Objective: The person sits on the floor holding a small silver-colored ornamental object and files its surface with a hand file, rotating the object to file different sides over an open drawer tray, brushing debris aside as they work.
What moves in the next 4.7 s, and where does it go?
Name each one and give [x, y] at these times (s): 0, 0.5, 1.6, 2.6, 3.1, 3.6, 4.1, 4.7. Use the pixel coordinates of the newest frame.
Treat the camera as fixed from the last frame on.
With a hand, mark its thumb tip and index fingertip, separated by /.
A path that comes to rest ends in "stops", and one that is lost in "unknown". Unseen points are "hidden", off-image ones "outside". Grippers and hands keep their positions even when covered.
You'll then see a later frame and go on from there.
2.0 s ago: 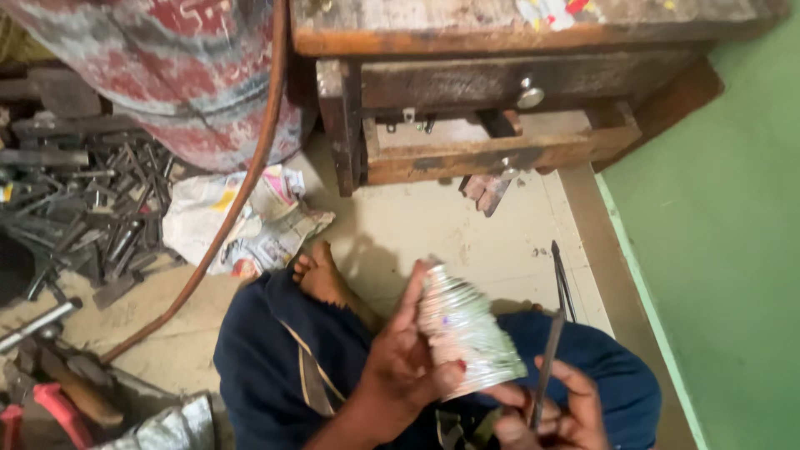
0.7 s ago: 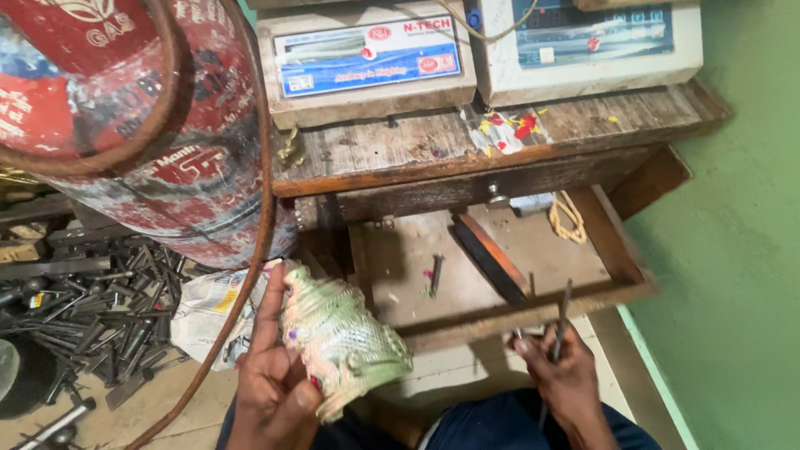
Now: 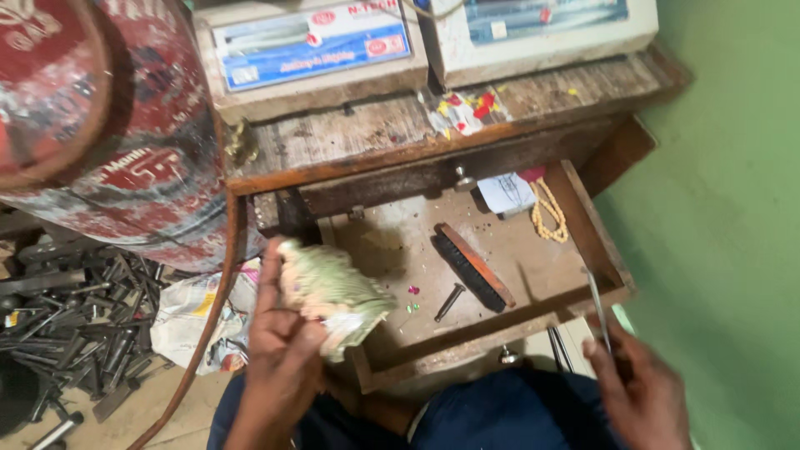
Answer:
silver ornamental object: [331, 295] [293, 332] [260, 350] [431, 289] [429, 305] [438, 313] stops
metal hand file: [602, 325] hidden [415, 292] [487, 324] [484, 329] [522, 369] [513, 369] [473, 366]
wooden brush with black bristles: [472, 267] [502, 249] [522, 255] stops
left hand: [324, 323]/[281, 249] [271, 367]/[242, 283] [238, 392]/[199, 308] [442, 305]/[407, 232] [433, 314]/[422, 263] [432, 333]/[439, 275] [435, 333]/[436, 278] [435, 334]/[432, 279]
right hand: [581, 347]/[589, 318] [523, 263]/[517, 239] [437, 314]/[430, 310] [456, 313]/[477, 303] [450, 322]/[473, 315] [521, 400]/[518, 357] [521, 405]/[518, 366] [489, 398]/[487, 372]

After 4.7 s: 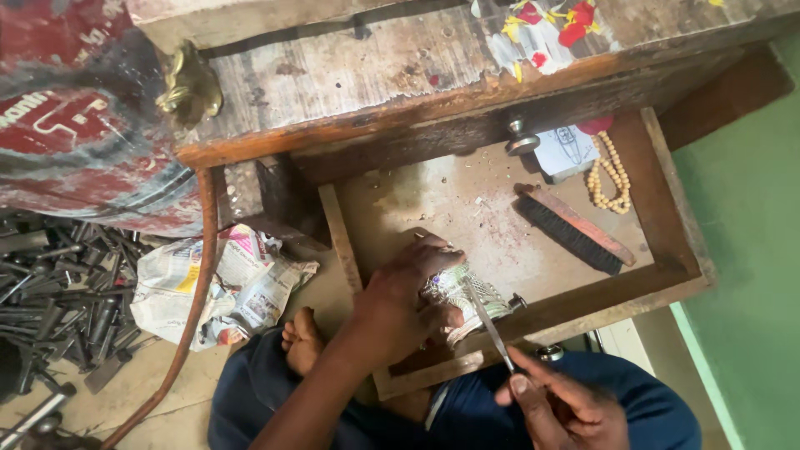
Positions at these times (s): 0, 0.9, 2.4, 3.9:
metal hand file: [500, 347] [487, 361] [541, 365] [477, 362]
left hand: [463, 320]/[459, 254] [455, 318]/[458, 256] [456, 316]/[461, 253] [435, 313]/[457, 252]
right hand: [518, 384]/[516, 355] [518, 393]/[518, 379] [579, 400]/[571, 370] [515, 417]/[496, 383]

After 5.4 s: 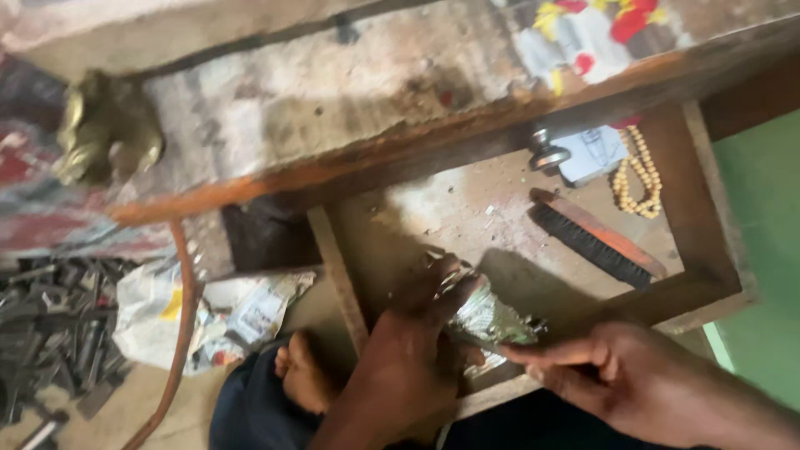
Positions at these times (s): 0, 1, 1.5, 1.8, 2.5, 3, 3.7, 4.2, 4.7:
metal hand file: [502, 350] [576, 357] [541, 374] [518, 375] [503, 367] [510, 358] [571, 382] [519, 377] [510, 386]
left hand: [468, 353]/[479, 279] [472, 349]/[477, 276] [478, 357]/[480, 285] [478, 357]/[480, 284] [464, 357]/[481, 284] [473, 358]/[484, 280] [483, 358]/[487, 282] [467, 352]/[485, 282] [455, 348]/[483, 282]
right hand: [572, 393]/[538, 369] [603, 392]/[563, 363] [587, 412]/[570, 370] [559, 409]/[546, 379] [558, 421]/[537, 388] [564, 399]/[532, 371] [618, 418]/[596, 379] [549, 414]/[542, 375] [543, 420]/[533, 382]

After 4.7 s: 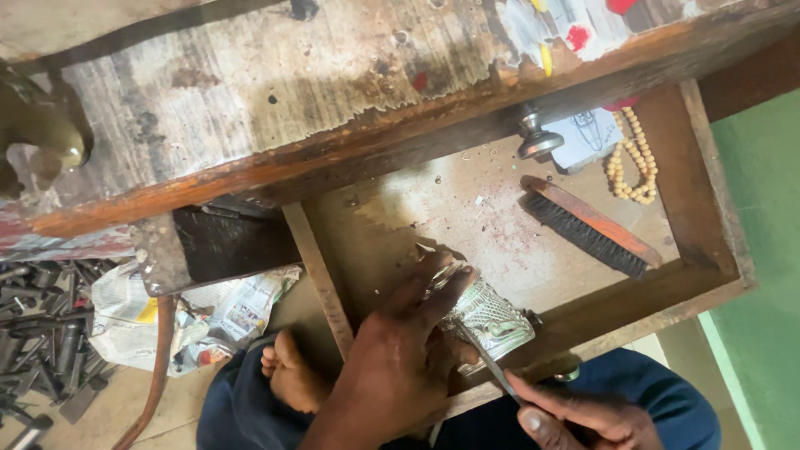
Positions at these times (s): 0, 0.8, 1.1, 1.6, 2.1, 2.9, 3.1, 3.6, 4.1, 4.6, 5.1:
metal hand file: [500, 375] [479, 362] [474, 361] [475, 356] [479, 349] [553, 374] [517, 387] [500, 369] [514, 360] [514, 347] [592, 367]
left hand: [441, 342]/[469, 274] [440, 341]/[465, 271] [446, 348]/[465, 276] [443, 347]/[466, 276] [456, 350]/[467, 277] [465, 343]/[475, 270] [466, 342]/[472, 268] [472, 341]/[473, 270] [468, 336]/[478, 268] [464, 340]/[479, 270] [480, 334]/[484, 268]
right hand: [534, 408]/[523, 370] [521, 401]/[508, 381] [514, 406]/[497, 371] [527, 413]/[511, 380] [535, 410]/[519, 376] [571, 414]/[573, 381] [541, 421]/[536, 392] [511, 407]/[517, 375] [533, 410]/[536, 384] [539, 393]/[534, 371] [621, 408]/[618, 373]

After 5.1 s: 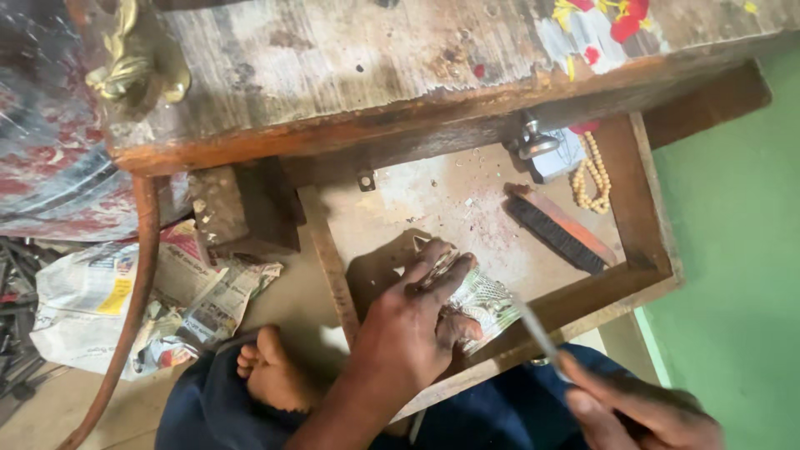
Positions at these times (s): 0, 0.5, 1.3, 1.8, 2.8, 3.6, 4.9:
metal hand file: [552, 355] [500, 362] [477, 334] [472, 330] [605, 378] [539, 343] [534, 312]
left hand: [464, 320]/[470, 258] [466, 325]/[468, 258] [456, 325]/[470, 261] [453, 327]/[468, 261] [461, 331]/[467, 265] [458, 325]/[469, 257] [485, 366]/[500, 273]
right hand: [577, 389]/[574, 359] [509, 386]/[513, 360] [508, 387]/[499, 360] [510, 392]/[501, 363] [635, 391]/[601, 367] [497, 349]/[522, 335] [502, 320]/[501, 289]

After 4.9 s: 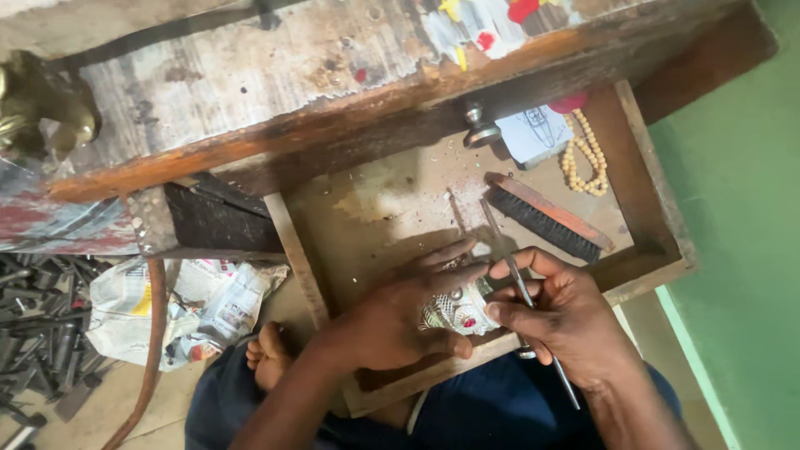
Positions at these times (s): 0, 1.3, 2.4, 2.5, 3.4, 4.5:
metal hand file: [528, 302] [471, 346] [461, 351] [470, 350] [512, 328] [466, 344]
right hand: [494, 312]/[494, 280] [500, 384]/[486, 347] [495, 392]/[479, 360] [509, 392]/[493, 360] [579, 367]/[550, 337] [521, 385]/[500, 357]

